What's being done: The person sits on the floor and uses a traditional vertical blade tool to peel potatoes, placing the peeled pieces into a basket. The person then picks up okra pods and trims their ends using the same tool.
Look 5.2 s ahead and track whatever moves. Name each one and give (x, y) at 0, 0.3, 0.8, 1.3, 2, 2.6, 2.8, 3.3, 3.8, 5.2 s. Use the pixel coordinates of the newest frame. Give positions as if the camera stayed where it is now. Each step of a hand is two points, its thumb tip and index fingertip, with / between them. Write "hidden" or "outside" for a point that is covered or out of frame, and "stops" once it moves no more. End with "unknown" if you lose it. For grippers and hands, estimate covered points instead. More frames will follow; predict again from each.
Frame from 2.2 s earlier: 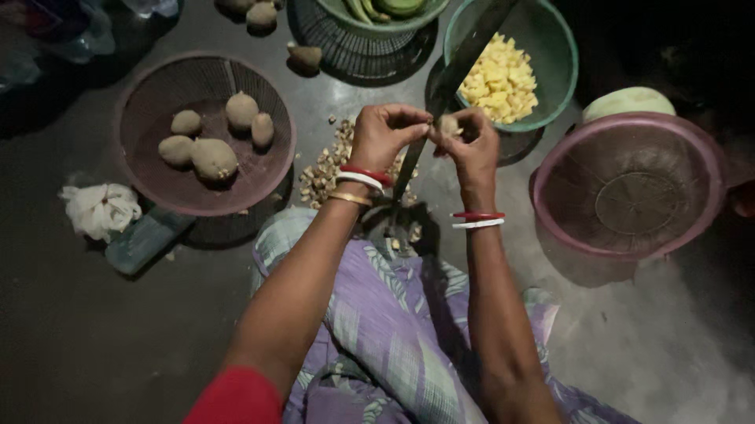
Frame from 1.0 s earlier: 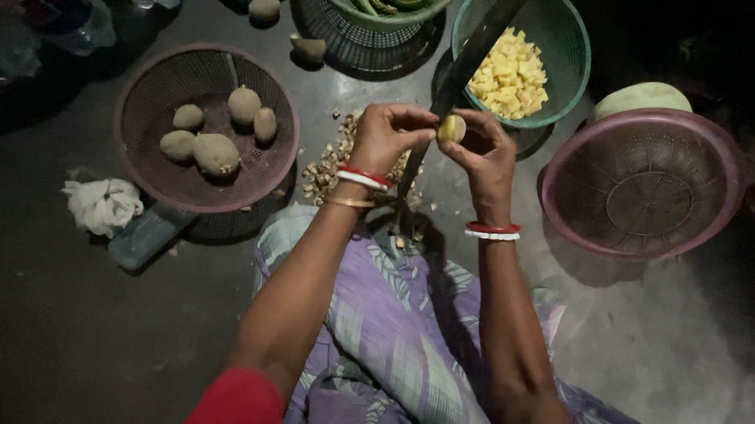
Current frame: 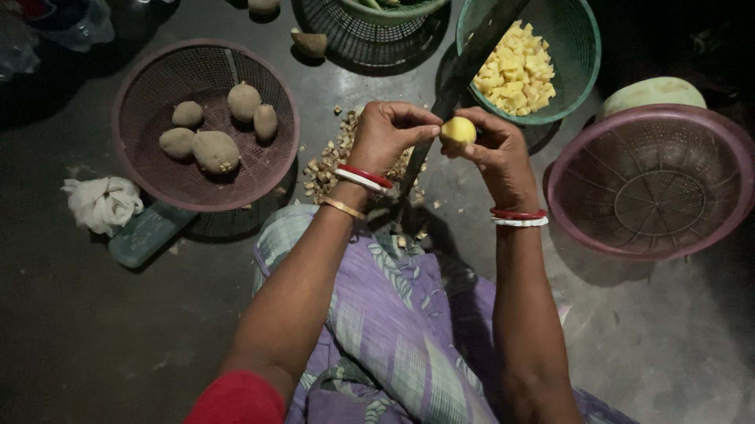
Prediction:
right hand: (462, 147)/(458, 114) (448, 146)/(459, 114) (433, 139)/(458, 121) (436, 130)/(457, 118) (470, 144)/(457, 118) (449, 148)/(460, 122) (446, 140)/(462, 119) (445, 132)/(467, 119) (462, 152)/(462, 113) (463, 147)/(463, 113)

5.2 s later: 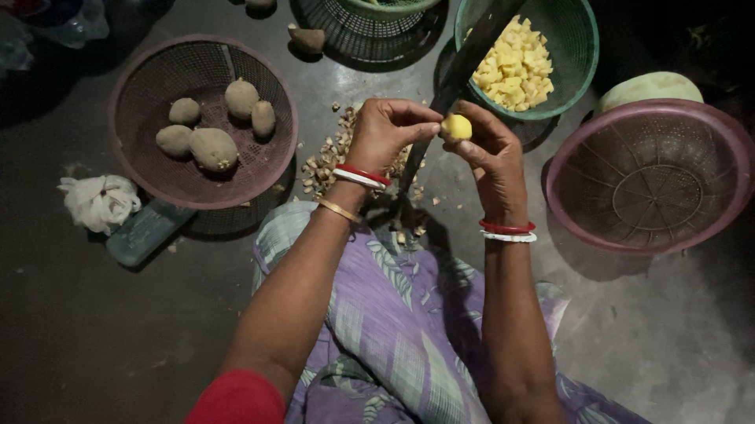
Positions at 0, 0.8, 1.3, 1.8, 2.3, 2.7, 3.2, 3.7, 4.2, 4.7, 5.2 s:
right hand: (462, 147)/(462, 112) (444, 138)/(464, 119) (462, 139)/(463, 109) (465, 150)/(463, 116) (459, 152)/(464, 120) (457, 146)/(467, 118) (443, 131)/(468, 118) (470, 155)/(457, 121) (461, 148)/(457, 114) (446, 138)/(459, 113) (445, 136)/(461, 118)

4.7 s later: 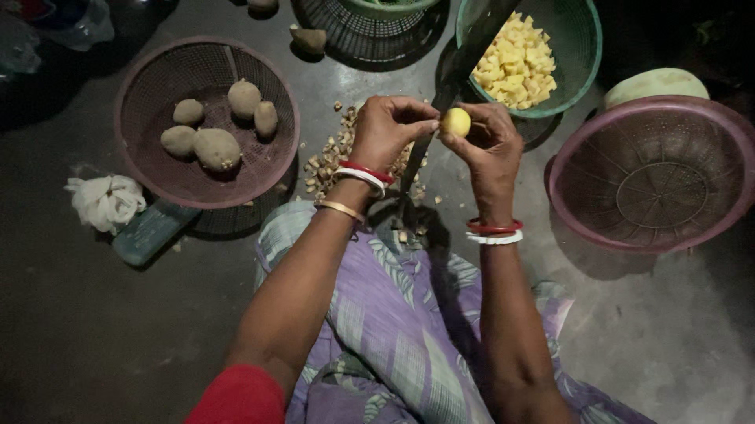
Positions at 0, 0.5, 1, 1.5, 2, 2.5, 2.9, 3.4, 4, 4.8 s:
small potato: (455, 122) (457, 128) (458, 121) (452, 142) (452, 133) (449, 124) (450, 123) (454, 127) stops
right hand: (442, 139)/(454, 114) (440, 137)/(456, 119) (437, 127)/(463, 120) (465, 157)/(450, 124) (448, 148)/(453, 114) (440, 136)/(453, 113) (439, 127)/(450, 109) (447, 140)/(453, 112) (462, 120)/(449, 119) (446, 143)/(459, 111)

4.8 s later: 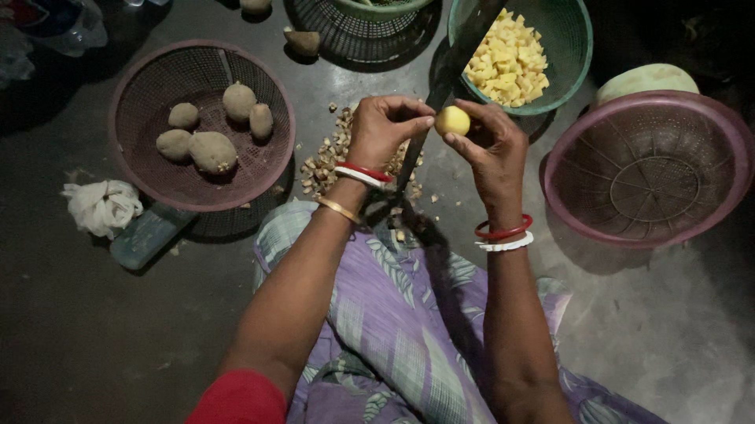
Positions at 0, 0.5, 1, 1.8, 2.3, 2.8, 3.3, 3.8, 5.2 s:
right hand: (444, 137)/(457, 105) (441, 131)/(460, 109) (454, 140)/(454, 110) (454, 125)/(454, 102) (451, 145)/(453, 109) (447, 134)/(454, 104) (443, 123)/(452, 102) (457, 144)/(451, 111) (448, 145)/(451, 112)

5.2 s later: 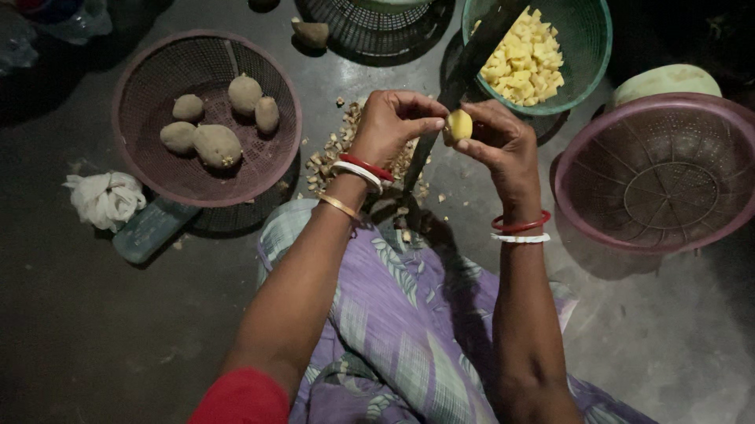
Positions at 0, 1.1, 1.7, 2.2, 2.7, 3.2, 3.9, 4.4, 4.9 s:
small potato: (459, 126) (461, 119) (461, 114) (463, 125) (462, 124) (462, 119) (462, 117) (465, 118) (467, 113)
right hand: (457, 147)/(462, 113) (451, 133)/(463, 108) (454, 122)/(464, 106) (472, 144)/(469, 106) (458, 143)/(468, 105) (455, 134)/(470, 103) (446, 127)/(472, 106) (465, 128)/(471, 99) (457, 126)/(474, 102)

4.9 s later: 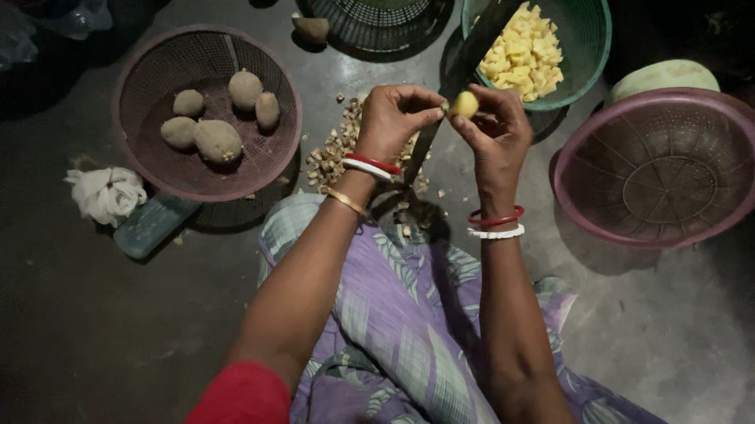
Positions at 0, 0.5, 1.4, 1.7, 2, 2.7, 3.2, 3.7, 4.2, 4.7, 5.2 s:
small potato: (464, 106) (464, 118) (460, 115) (460, 112) (462, 108) (469, 117) (452, 121) (448, 122) (450, 122) (451, 97) (455, 118)
left hand: (439, 115)/(441, 104) (440, 119)/(429, 121) (440, 120)/(443, 104) (439, 117)/(441, 105) (440, 115)/(441, 105) (441, 108)/(433, 117) (450, 138)/(449, 103) (442, 138)/(448, 101) (440, 135)/(448, 105) (442, 112)/(447, 88) (444, 138)/(445, 105)
right hand: (454, 119)/(471, 95) (482, 129)/(474, 97) (450, 129)/(474, 100) (447, 127)/(472, 101) (451, 120)/(475, 95) (481, 135)/(478, 98) (453, 145)/(471, 108) (456, 139)/(460, 114) (455, 137)/(456, 114) (456, 112)/(458, 89) (458, 134)/(467, 109)

